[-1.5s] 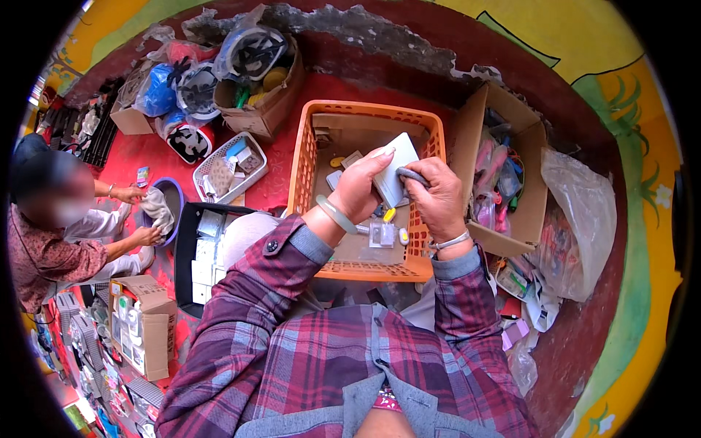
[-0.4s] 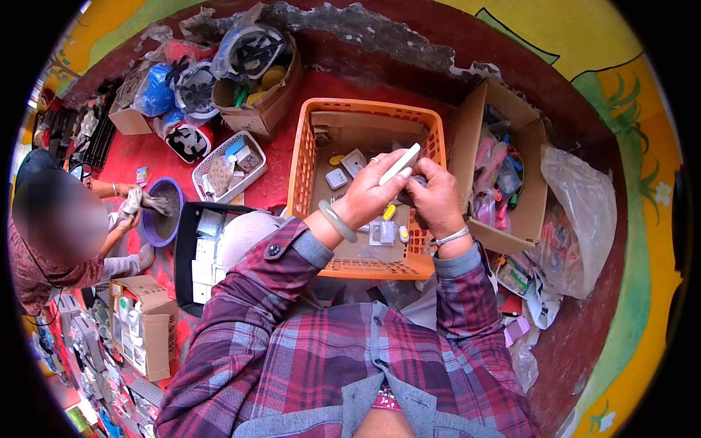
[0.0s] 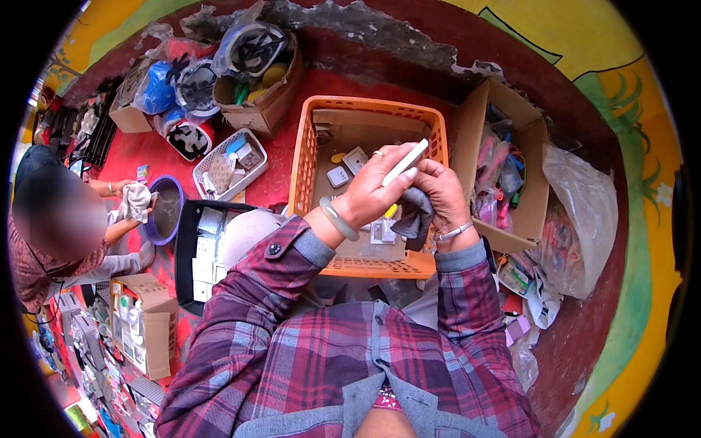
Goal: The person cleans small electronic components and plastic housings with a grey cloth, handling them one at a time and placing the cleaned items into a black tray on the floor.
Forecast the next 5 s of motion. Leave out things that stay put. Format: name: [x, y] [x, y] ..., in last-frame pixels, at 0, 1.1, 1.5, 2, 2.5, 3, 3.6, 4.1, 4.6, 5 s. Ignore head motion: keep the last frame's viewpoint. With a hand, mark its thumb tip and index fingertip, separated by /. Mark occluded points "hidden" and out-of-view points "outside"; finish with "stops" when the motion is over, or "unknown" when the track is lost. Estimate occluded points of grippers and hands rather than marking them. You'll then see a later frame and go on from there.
white square wall socket plate: [405, 164] [397, 163] [390, 158] [390, 156] [387, 154] [392, 152] [391, 167] [397, 161] stops
grey cloth: [413, 214] [409, 173] [401, 163] [395, 181] [431, 190] [403, 164] [443, 192] [423, 207] stops
left hand: [411, 174]/[417, 146] [386, 147]/[402, 142] [385, 144]/[398, 137] [390, 157]/[396, 145] [366, 132]/[384, 126] [382, 149]/[392, 136] [384, 143]/[397, 142] [395, 166]/[400, 147] stops
right hand: [410, 169]/[406, 168] [407, 173]/[407, 164] [402, 176]/[397, 162] [404, 174]/[399, 166] [435, 165]/[428, 156] [402, 175]/[398, 159] [439, 160]/[429, 157] [417, 165]/[411, 160] stops

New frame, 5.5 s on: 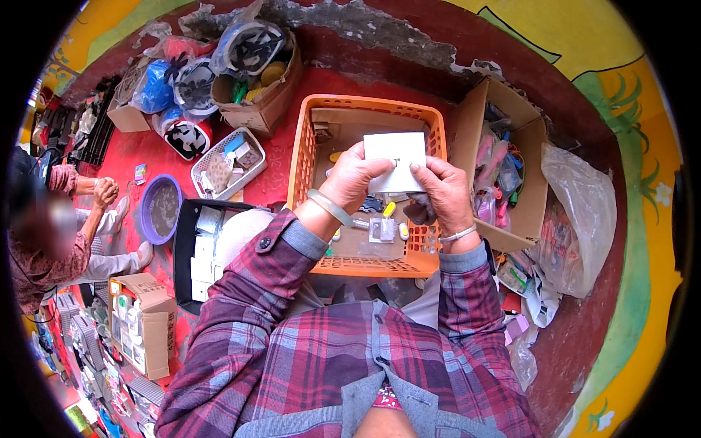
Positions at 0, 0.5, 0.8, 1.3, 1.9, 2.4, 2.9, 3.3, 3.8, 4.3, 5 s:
white square wall socket plate: [395, 162] [397, 162] [404, 165] [400, 167] [400, 166] [399, 163] [396, 159] [401, 153] [401, 159] [402, 158] [399, 147]
grey cloth: [419, 208] [418, 210] [420, 212] [421, 215] [420, 212] [418, 209] [428, 189] [405, 167] [408, 180] [428, 186] [406, 190]
left hand: [391, 161]/[396, 145] [395, 163]/[393, 145] [398, 171]/[400, 153] [393, 171]/[399, 153] [395, 171]/[398, 150] [394, 163]/[398, 145] [393, 163]/[397, 143] [400, 170]/[398, 142] [396, 178]/[398, 149] [397, 173]/[401, 144] [392, 173]/[393, 145]
right hand: [414, 166]/[408, 161] [405, 168]/[405, 166] [409, 167]/[410, 167] [409, 167]/[409, 169] [410, 168]/[418, 169] [422, 156]/[412, 167] [435, 169]/[435, 159] [413, 174]/[412, 159] [415, 171]/[408, 164] [426, 166]/[425, 159] [408, 171]/[405, 153]

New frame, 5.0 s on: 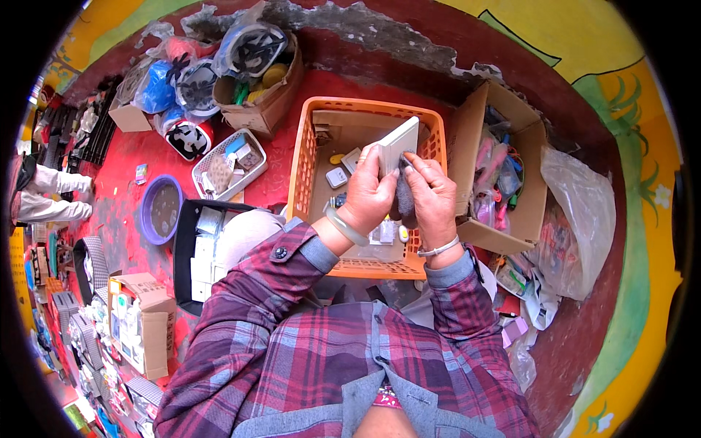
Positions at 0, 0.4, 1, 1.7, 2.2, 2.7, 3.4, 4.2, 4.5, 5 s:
white square wall socket plate: [399, 149] [400, 150] [395, 169] [406, 156] [403, 156] [401, 156] [401, 157] [393, 153] [411, 164] [411, 165]
grey cloth: [405, 192] [406, 189] [399, 185] [412, 181] [403, 184] [439, 204] [373, 163] [449, 164] [402, 152] [403, 163]
left hand: [392, 175]/[392, 147] [391, 179]/[393, 147] [387, 180]/[397, 161] [396, 167]/[402, 140] [397, 174]/[401, 148] [395, 167]/[401, 144] [355, 131]/[398, 138] [363, 132]/[396, 132] [413, 184]/[425, 175] [408, 196]/[422, 175]
right hand: [408, 173]/[405, 155] [412, 169]/[406, 159] [405, 183]/[401, 175] [420, 173]/[416, 159] [411, 176]/[408, 163] [454, 169]/[442, 161] [371, 177]/[378, 145] [472, 148]/[467, 129] [414, 158]/[409, 141] [427, 165]/[417, 149]

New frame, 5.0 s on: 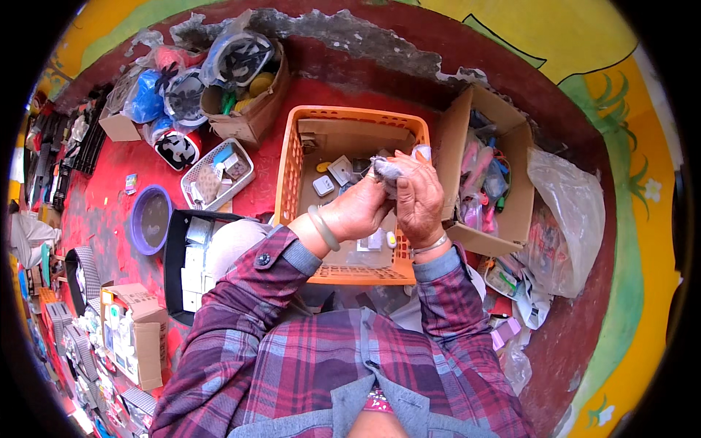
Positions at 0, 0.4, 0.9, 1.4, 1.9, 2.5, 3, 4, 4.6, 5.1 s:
white square wall socket plate: [396, 171] [396, 172] [361, 153] [139, 219] [169, 329] [225, 256] [224, 256] hidden hidden hidden
grey cloth: [387, 170] [434, 184] [377, 160] [430, 221] [429, 232] [421, 241] [414, 251] [453, 224] [489, 229] [489, 230]
left hand: [392, 203]/[407, 181] [379, 166]/[397, 154] [332, 143]/[358, 136] [119, 239]/[123, 218] [159, 339]/[158, 333] [232, 251]/[229, 250] [242, 242]/[233, 240] [217, 207]/[216, 206] [383, 163]/[375, 169] [382, 170]/[373, 173]
right hand: [410, 171]/[401, 155] [464, 153]/[447, 145] [381, 173]/[383, 148] [438, 187]/[419, 182] [430, 204]/[418, 205] [429, 212]/[418, 214] [421, 219]/[410, 218] [483, 202]/[463, 190] [522, 216]/[503, 209] [510, 218]/[493, 213]

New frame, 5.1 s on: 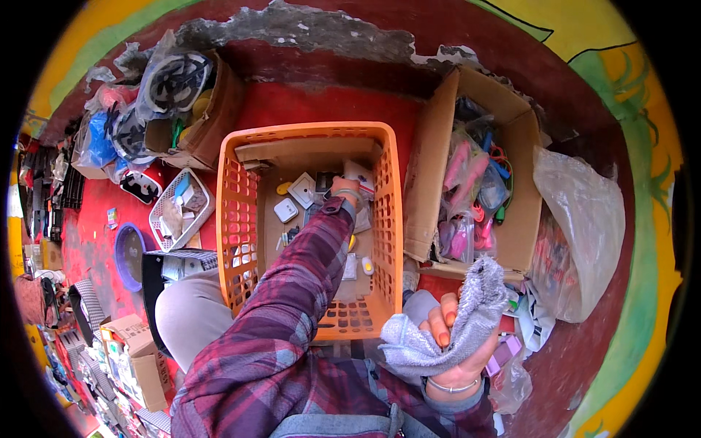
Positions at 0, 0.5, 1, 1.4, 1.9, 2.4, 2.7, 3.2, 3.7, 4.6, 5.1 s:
grey cloth: [455, 323] [443, 306] [450, 257] [393, 218] [370, 190] [375, 248] [366, 215] [345, 228] [328, 226] [372, 186] [385, 211]
white plastic-wrapped packet with red stripe and blue logo: [359, 181] [357, 178] [301, 231] [225, 256] [215, 212] [238, 224] [240, 220] [243, 218] [262, 233] [292, 250] [198, 203]
left hand: [354, 180]/[345, 184] [349, 180]/[344, 181] [270, 246]/[291, 211] [187, 274]/[206, 219] [178, 233]/[194, 178] [192, 244]/[229, 178] [200, 236]/[233, 178] [206, 232]/[233, 181] [247, 250]/[257, 211] [262, 253]/[290, 218] [161, 224]/[177, 182]
right hand: [493, 296]/[462, 301] [487, 280]/[447, 285] [495, 238]/[463, 216] [430, 231]/[402, 202] [444, 180]/[404, 141] [435, 196]/[379, 158] [382, 178]/[355, 174] [384, 204]/[340, 166] [335, 216]/[319, 172] [349, 192]/[353, 175] [450, 178]/[402, 154]

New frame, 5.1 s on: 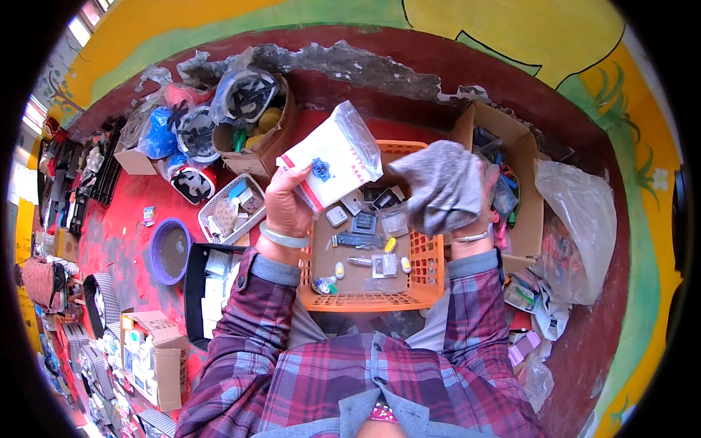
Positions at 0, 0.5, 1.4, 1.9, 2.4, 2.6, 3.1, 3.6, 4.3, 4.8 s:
grey cloth: [440, 186] [422, 176] [452, 189] [383, 173] [396, 172] [383, 174] [399, 174] [400, 190] [381, 184] [422, 173]
white plastic-wrapped packet with red stripe and blue logo: [332, 159] [378, 186] [362, 172] [364, 166] [365, 170] [361, 162] [367, 173] [336, 149] [399, 180] [389, 185]
left hand: [303, 165]/[313, 145] [365, 187]/[374, 167] [339, 175]/[349, 155] [350, 168]/[373, 161] [341, 165]/[371, 155] [336, 160]/[367, 153] [342, 166]/[373, 156] [317, 149]/[331, 134] [391, 215]/[393, 191] [386, 207]/[391, 181]
right hand: [478, 164]/[451, 150] [411, 174]/[405, 173] [479, 161]/[469, 165] [372, 208]/[379, 171] [378, 187]/[389, 158] [359, 209]/[368, 173] [381, 185]/[394, 160] [421, 175]/[415, 168] [378, 210]/[379, 179] [431, 168]/[425, 158]

